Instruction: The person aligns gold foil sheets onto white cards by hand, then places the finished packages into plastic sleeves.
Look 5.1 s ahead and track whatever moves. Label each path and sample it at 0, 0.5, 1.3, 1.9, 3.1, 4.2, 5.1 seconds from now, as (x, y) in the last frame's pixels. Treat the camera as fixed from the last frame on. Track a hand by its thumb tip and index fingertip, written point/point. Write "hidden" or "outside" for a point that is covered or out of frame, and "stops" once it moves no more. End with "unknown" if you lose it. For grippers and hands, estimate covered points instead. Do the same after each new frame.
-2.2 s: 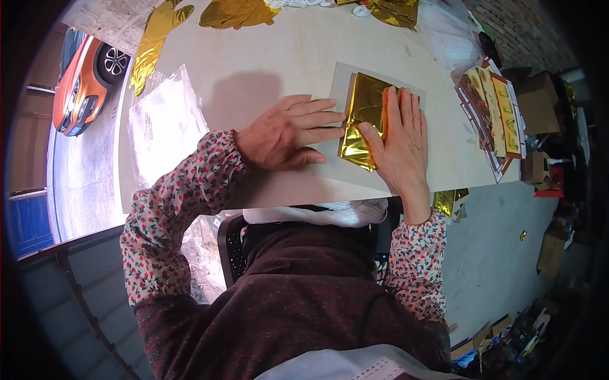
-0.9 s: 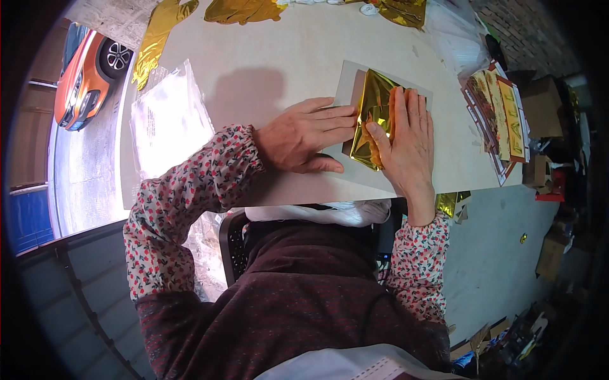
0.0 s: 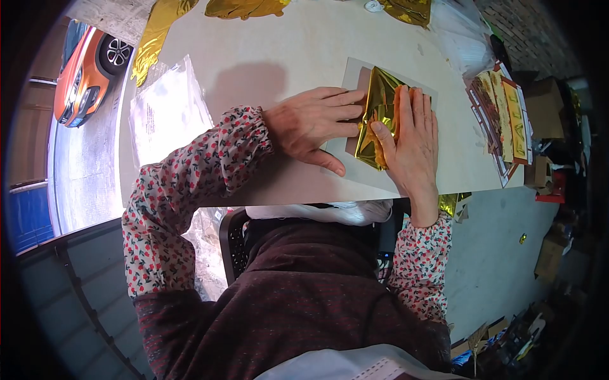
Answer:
left hand: (341, 175)/(369, 126) (342, 166)/(366, 119) (348, 184)/(365, 143) (345, 182)/(357, 145) (359, 182)/(361, 130) (345, 194)/(362, 162) (361, 148)/(381, 78)

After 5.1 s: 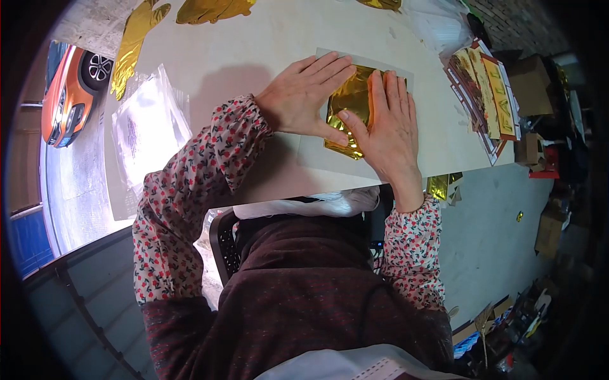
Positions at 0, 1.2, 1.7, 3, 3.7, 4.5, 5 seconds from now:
left hand: (339, 137)/(352, 66) (349, 150)/(365, 74) (351, 134)/(363, 72) unknown
right hand: (342, 113)/(379, 72) (389, 126)/(410, 91) (369, 145)/(376, 109) (337, 187)/(346, 156) (333, 188)/(352, 148) (363, 173)/(355, 150) (358, 167)/(360, 154)

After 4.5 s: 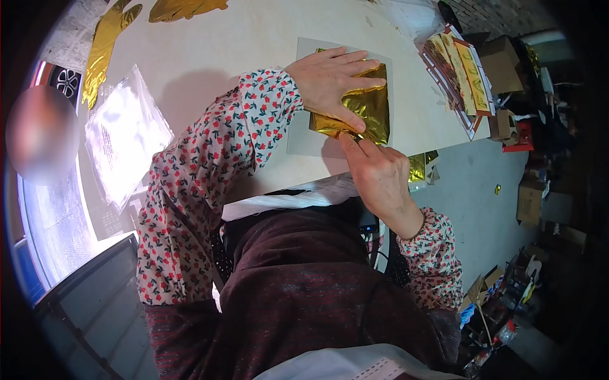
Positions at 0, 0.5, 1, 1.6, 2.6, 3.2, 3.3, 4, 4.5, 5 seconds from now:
right hand: (354, 156)/(345, 134) (350, 150)/(351, 138) (345, 145)/(352, 141) (346, 134)/(350, 130) (323, 168)/(339, 133) (327, 158)/(343, 127) (331, 155)/(342, 127) (329, 150)/(339, 125) (316, 156)/(338, 122) (311, 159)/(343, 125)

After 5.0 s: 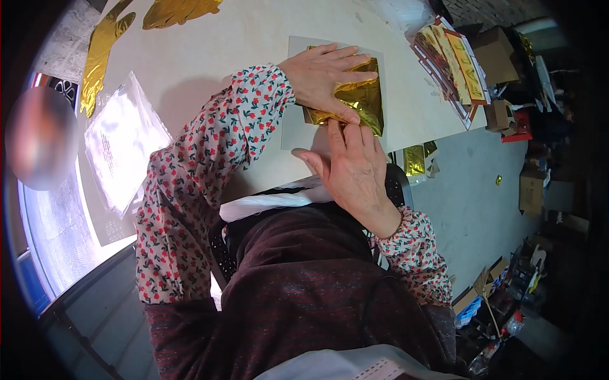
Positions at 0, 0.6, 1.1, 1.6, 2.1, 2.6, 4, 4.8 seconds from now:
folded gold foil sheet: (344, 91) (342, 91) (342, 91) (342, 92) (341, 91) (340, 92) (343, 95) (331, 89)
left hand: (351, 121)/(374, 74) (345, 120)/(375, 75) (342, 125)/(375, 75) (340, 123)/(375, 75) (327, 103)/(374, 77) (340, 119)/(375, 75) (342, 132)/(362, 74) (318, 132)/(312, 60)
right hand: (303, 155)/(333, 120) (308, 164)/(328, 127) (315, 163)/(332, 131) (327, 158)/(332, 129) (321, 132)/(314, 116) (305, 155)/(299, 130) (364, 58)/(372, 42) (335, 68)/(347, 45)

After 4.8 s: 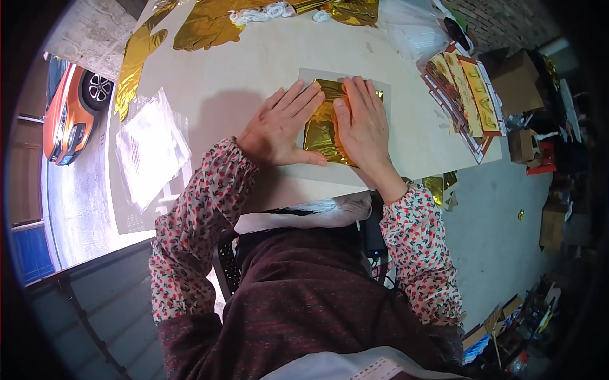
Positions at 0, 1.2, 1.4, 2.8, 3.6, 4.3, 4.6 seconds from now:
folded gold foil sheet: (335, 122) (339, 123) (340, 124) (356, 117) (354, 120) (349, 121) (353, 120)
white backing card: (338, 123) (338, 123) (338, 123) (350, 119) stops
left hand: (321, 161)/(319, 93) (315, 147)/(324, 97) (315, 149)/(325, 98) unknown
right hand: (339, 102)/(353, 78) (327, 142)/(348, 96) (329, 141)/(349, 96) (377, 72)/(387, 79) (393, 119)/(386, 125) (373, 114)/(374, 110) (376, 115)/(375, 113)

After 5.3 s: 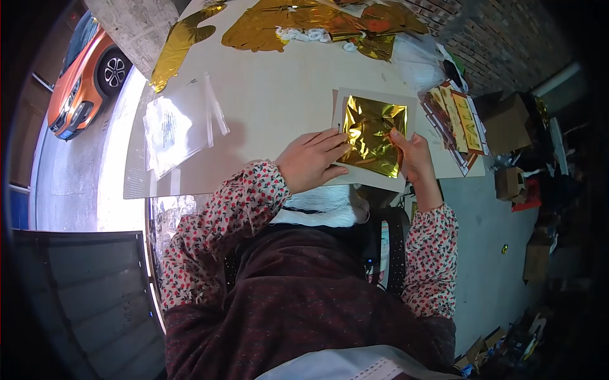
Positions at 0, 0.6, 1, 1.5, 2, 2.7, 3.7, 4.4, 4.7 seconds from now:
folded gold foil sheet: (372, 135) (377, 134) (379, 132) (387, 127) (404, 134) (407, 135) (406, 129) (390, 143) (388, 140)
white backing card: (370, 138) (373, 136) (377, 134) (384, 130) (400, 137) (402, 138) (401, 131) (386, 144) (385, 141)
clear plastic sleeve: (183, 124) (185, 127) (234, 137) (225, 127) (286, 153) (294, 132) (306, 147) (304, 162) (304, 142)
left hand: (343, 171)/(348, 145) (226, 149)/(214, 132) (268, 163)/(265, 140) (238, 121)/(237, 108) (303, 118)/(308, 100) (301, 104)/(291, 107) (310, 132)/(316, 127) (321, 137)/(317, 133) (332, 99)/(328, 102)
right hand: (391, 131)/(390, 130) (397, 131)/(395, 129) (400, 132)/(399, 130) (407, 130)/(405, 127) (422, 139)/(420, 136) (424, 139)/(423, 136) (424, 133)/(421, 130) (408, 143)/(405, 138) (407, 140)/(403, 135)

